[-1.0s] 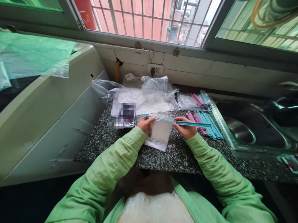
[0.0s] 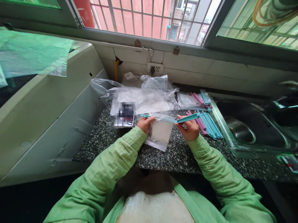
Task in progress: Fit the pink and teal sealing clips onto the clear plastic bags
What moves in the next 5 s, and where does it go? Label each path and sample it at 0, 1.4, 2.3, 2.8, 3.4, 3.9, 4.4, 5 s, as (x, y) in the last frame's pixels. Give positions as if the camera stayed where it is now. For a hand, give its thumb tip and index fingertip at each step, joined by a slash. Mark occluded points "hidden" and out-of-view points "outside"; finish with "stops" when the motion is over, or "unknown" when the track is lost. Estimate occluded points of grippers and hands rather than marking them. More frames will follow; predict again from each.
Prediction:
teal sealing clip: (175, 120) (163, 116) (159, 116) (158, 117) (157, 117) (157, 117) (157, 119) (162, 127)
clear plastic bag with white contents: (160, 133) (159, 133) (158, 134) (158, 133) (158, 133) (157, 133) (156, 135) (155, 142)
right hand: (176, 123)/(176, 116) (174, 124)/(171, 119) (172, 125)/(169, 120) (172, 125)/(168, 121) (171, 125)/(168, 121) (171, 126)/(167, 122) (169, 127)/(166, 123) (166, 128)/(164, 124)

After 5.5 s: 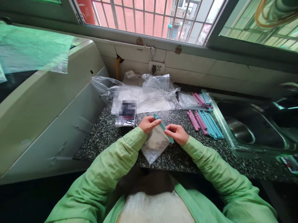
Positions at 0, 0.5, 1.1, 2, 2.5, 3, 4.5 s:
teal sealing clip: (163, 128) (163, 128) (163, 128) (165, 122) (168, 120) (169, 117) (172, 114)
clear plastic bag with white contents: (156, 142) (155, 143) (155, 143) (163, 138) (166, 136) (167, 134) (169, 131)
left hand: (163, 120)/(155, 125) (161, 119)/(154, 124) (161, 118)/(155, 124) (162, 118)/(155, 124) (167, 126)/(162, 127) (167, 127)/(161, 129) (168, 128)/(163, 130)
right hand: (164, 132)/(166, 133) (163, 132)/(165, 133) (163, 131)/(165, 133) (169, 126)/(169, 124) (172, 123)/(171, 120) (174, 121)/(173, 118) (175, 119)/(176, 117)

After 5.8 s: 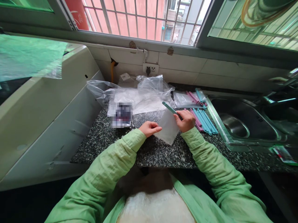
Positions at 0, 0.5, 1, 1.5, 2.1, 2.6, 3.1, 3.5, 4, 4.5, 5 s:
teal sealing clip: (172, 110) (174, 108) (174, 108) (171, 110) (172, 111) (166, 116) (166, 116) (161, 120) (161, 120) (158, 121) (153, 113)
clear plastic bag with white contents: (168, 126) (170, 124) (170, 125) (167, 126) (166, 127) (161, 130) (161, 132) (158, 137) (158, 137) (157, 136) (159, 126)
left hand: (164, 129)/(156, 132) (164, 130)/(157, 133) (164, 131)/(156, 134) (163, 128)/(157, 131) (163, 129)/(158, 131) (163, 127)/(160, 127) (164, 128)/(159, 131) (162, 126)/(156, 129) (162, 125)/(158, 128) (157, 119)/(154, 120) (150, 112)/(148, 114)
right hand: (174, 114)/(175, 113) (177, 112)/(177, 111) (176, 112)/(177, 111) (174, 115)/(174, 113) (174, 115)/(174, 113) (170, 120)/(169, 118) (169, 120)/(169, 117) (165, 123)/(165, 121) (164, 124)/(164, 121) (163, 125)/(164, 119) (166, 120)/(165, 123)

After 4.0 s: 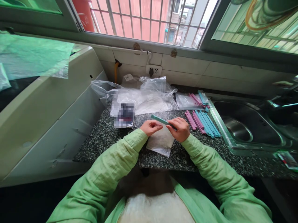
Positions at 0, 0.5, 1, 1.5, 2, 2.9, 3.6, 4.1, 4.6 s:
teal sealing clip: (163, 121) (160, 122) (156, 114) (156, 115) (152, 112) (149, 109) (150, 110) (159, 116) (162, 122)
clear plastic bag with white contents: (161, 139) (159, 137) (161, 127) (162, 127) (160, 122) (158, 118) (158, 119) (160, 126) (162, 128)
left hand: (164, 127)/(160, 130) (159, 120)/(156, 122) (153, 113)/(151, 115) (154, 114)/(152, 115) (149, 112)/(148, 112) (146, 110)/(145, 110) (148, 112)/(147, 111) (158, 117)/(156, 117) (163, 123)/(162, 121)
right hand: (167, 125)/(166, 123) (165, 126)/(166, 120) (168, 122)/(168, 124) (168, 121)/(167, 124) (168, 121)/(167, 124) (170, 122)/(168, 124) (170, 123)/(169, 124) (174, 118)/(175, 113) (171, 122)/(172, 119)

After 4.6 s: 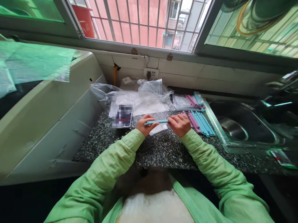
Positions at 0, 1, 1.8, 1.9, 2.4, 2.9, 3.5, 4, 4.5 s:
teal sealing clip: (158, 122) (192, 93) (191, 96) (191, 96) (197, 99) stops
clear plastic bag with white contents: (159, 128) (185, 101) stops
empty clear plastic bag: hidden hidden hidden hidden hidden (125, 100) (126, 101) (144, 109) (161, 130)
left hand: (159, 123)/(158, 121) (179, 103)/(179, 104) (166, 100)/(165, 100) (163, 100)/(162, 100) (139, 101)/(139, 102) (117, 102)/(117, 103) (119, 102)/(120, 103) (138, 109)/(139, 110) (162, 126)/(159, 128)
right hand: (168, 122)/(168, 119) (195, 100)/(196, 100) (194, 99)/(194, 100) (193, 98)/(194, 98) (158, 98)/(158, 100) (136, 102)/(135, 103) (134, 100)/(135, 102) (150, 108)/(151, 110) (169, 129)/(171, 131)

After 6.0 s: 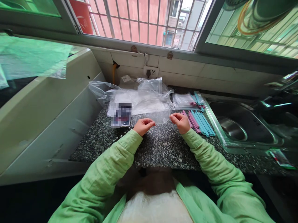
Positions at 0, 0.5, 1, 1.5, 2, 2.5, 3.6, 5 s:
empty clear plastic bag: (161, 118) (159, 121) (160, 122) (164, 122) (164, 123) (164, 123) (162, 130) (164, 133)
left hand: (157, 122)/(155, 126) (157, 121)/(155, 124) (154, 122)/(153, 125) (160, 128)/(156, 130) (160, 127)/(156, 130) (160, 128)/(157, 130) (158, 124)/(156, 128) (160, 132)/(156, 134)
right hand: (170, 116)/(170, 118) (164, 122)/(166, 123) (168, 121)/(169, 123) (172, 117)/(171, 116) (170, 117)/(170, 119) (170, 118)/(171, 120) (167, 123)/(170, 126) (166, 124)/(167, 125)

